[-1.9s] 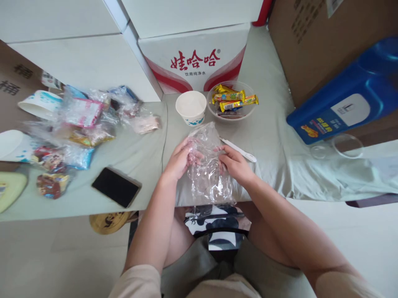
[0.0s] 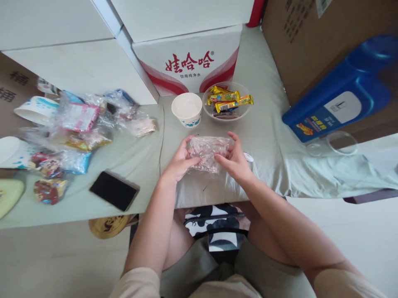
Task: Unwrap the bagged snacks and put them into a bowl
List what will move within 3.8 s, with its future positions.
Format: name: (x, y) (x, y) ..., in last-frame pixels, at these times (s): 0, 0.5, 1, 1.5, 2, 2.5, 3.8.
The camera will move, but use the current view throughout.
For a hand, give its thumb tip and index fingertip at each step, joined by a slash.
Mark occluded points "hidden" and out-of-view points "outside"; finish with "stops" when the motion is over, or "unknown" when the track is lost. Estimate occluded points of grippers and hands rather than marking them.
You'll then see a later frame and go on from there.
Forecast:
left hand: (204, 160)/(195, 137) (203, 156)/(202, 150) (203, 157)/(201, 152) (205, 157)/(203, 153) (207, 157)/(205, 155) (207, 157)/(206, 156) (203, 158)/(201, 153)
right hand: (214, 156)/(219, 138) (211, 157)/(213, 161) (211, 157)/(214, 164) (211, 159)/(215, 166) (210, 163)/(211, 168) (210, 165)/(209, 169) (217, 151)/(222, 147)

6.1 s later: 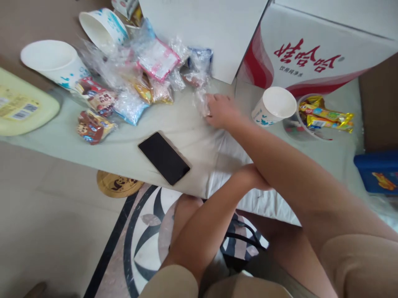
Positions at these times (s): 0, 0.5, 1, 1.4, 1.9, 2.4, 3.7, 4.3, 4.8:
clear plastic wrap: (202, 102) (244, 130) (299, 168) (294, 147) (281, 141) (258, 126) (283, 149) stops
small tan snack packet: hidden hidden (308, 172) (318, 149) (302, 142) (278, 128) (299, 151) (299, 153) (303, 150)
white utility knife: hidden hidden hidden (303, 155) (303, 156) (286, 156) (291, 162) (287, 161) (293, 157)

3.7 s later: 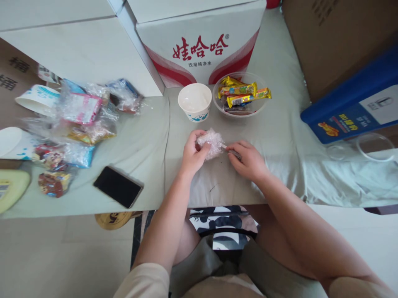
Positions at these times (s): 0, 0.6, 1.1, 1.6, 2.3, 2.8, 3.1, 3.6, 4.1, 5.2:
clear plastic wrap: (211, 143) (211, 145) (208, 145) (200, 153) (215, 150) (214, 151) (214, 152) (213, 151) (216, 154) (224, 153)
small tan snack packet: (210, 145) (211, 146) (209, 144) (204, 144) (218, 141) (214, 141) (212, 139) (212, 139) (214, 141) (223, 139)
white utility knife: (230, 150) (227, 150) (223, 150) (218, 150) stops
left hand: (212, 143)/(206, 135) (211, 143)/(207, 136) (195, 131)/(204, 134) unknown
right hand: (230, 154)/(224, 152) (229, 153)/(224, 150) (222, 152)/(222, 147) (220, 165)/(215, 172) (220, 151)/(227, 135) (227, 145)/(229, 150) (231, 143)/(232, 148) (227, 152)/(224, 151) (221, 154)/(222, 148) (220, 156)/(227, 137)

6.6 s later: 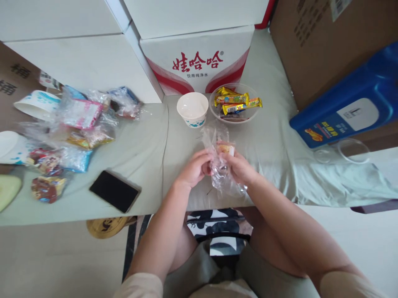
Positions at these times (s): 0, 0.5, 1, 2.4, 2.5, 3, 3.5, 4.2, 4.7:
clear plastic wrap: (221, 164) (173, 149) (169, 152) (177, 163) (179, 164) (204, 154) (206, 169) (200, 161) (203, 161)
small tan snack packet: (226, 152) (235, 149) (216, 82) (216, 103) stops
left hand: (213, 153)/(210, 156) (144, 137)/(150, 153) (155, 139)/(152, 154) (163, 140)/(169, 163) (164, 141)/(171, 166) (173, 137)/(184, 141) (206, 160)/(205, 159) (179, 149)/(169, 142) (184, 150)/(180, 143)
right hand: (220, 153)/(218, 143) (245, 137)/(222, 131) (209, 80)/(215, 71) (204, 158)/(209, 131) (203, 166)/(210, 139) (229, 155)/(235, 139) (221, 179)/(206, 176) (229, 149)/(235, 134) (227, 152)/(226, 146)

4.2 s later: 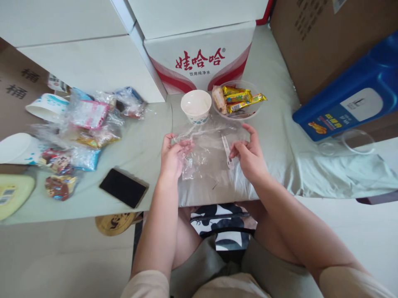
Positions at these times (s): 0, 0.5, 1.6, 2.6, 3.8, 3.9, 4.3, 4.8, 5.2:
clear plastic wrap: (205, 156) (208, 156) (215, 153) (215, 153) (209, 172) (210, 169) (226, 149) (224, 152) (222, 153)
left hand: (185, 144)/(175, 138) (189, 146)/(185, 140) (190, 141)/(188, 140) (181, 141)/(182, 138) (208, 149)/(203, 152) (203, 144)/(202, 148) (203, 146)/(214, 141) (213, 151)/(216, 141) (211, 147)/(211, 138)
right hand: (233, 143)/(239, 128) (231, 146)/(230, 141) (242, 146)/(239, 143) (247, 141)/(245, 139) (222, 172)/(220, 168) (220, 177)/(224, 178) (227, 152)/(227, 153) (228, 161)/(227, 162) (229, 157)/(229, 159)

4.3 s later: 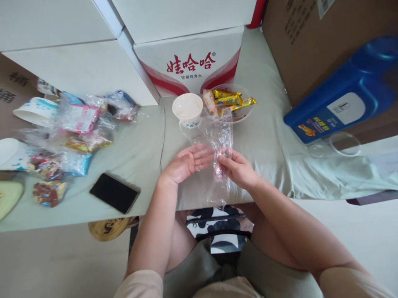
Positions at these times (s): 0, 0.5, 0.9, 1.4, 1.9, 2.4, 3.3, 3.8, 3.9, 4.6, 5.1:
clear plastic wrap: (216, 153) (214, 157) (212, 157) (206, 157) (205, 157) (205, 156) (205, 156) (206, 163) (208, 165) (208, 160) (211, 160)
left hand: (192, 151)/(205, 145) (202, 156)/(207, 145) (201, 151)/(203, 142) (199, 150)/(201, 147) (196, 147)/(197, 147) (196, 147)/(197, 147) (194, 145)/(194, 146) (206, 153)/(207, 148) (209, 157)/(207, 150) (200, 150)/(190, 133) (202, 154)/(204, 150)
right hand: (216, 157)/(217, 157) (217, 166)/(218, 166) (218, 162)/(219, 163) (215, 164)/(215, 166) (210, 168)/(212, 171) (209, 168)/(213, 175) (209, 169)/(212, 173) (210, 165)/(215, 173) (214, 159)/(216, 165) (222, 152)/(217, 153) (225, 154)/(222, 153)

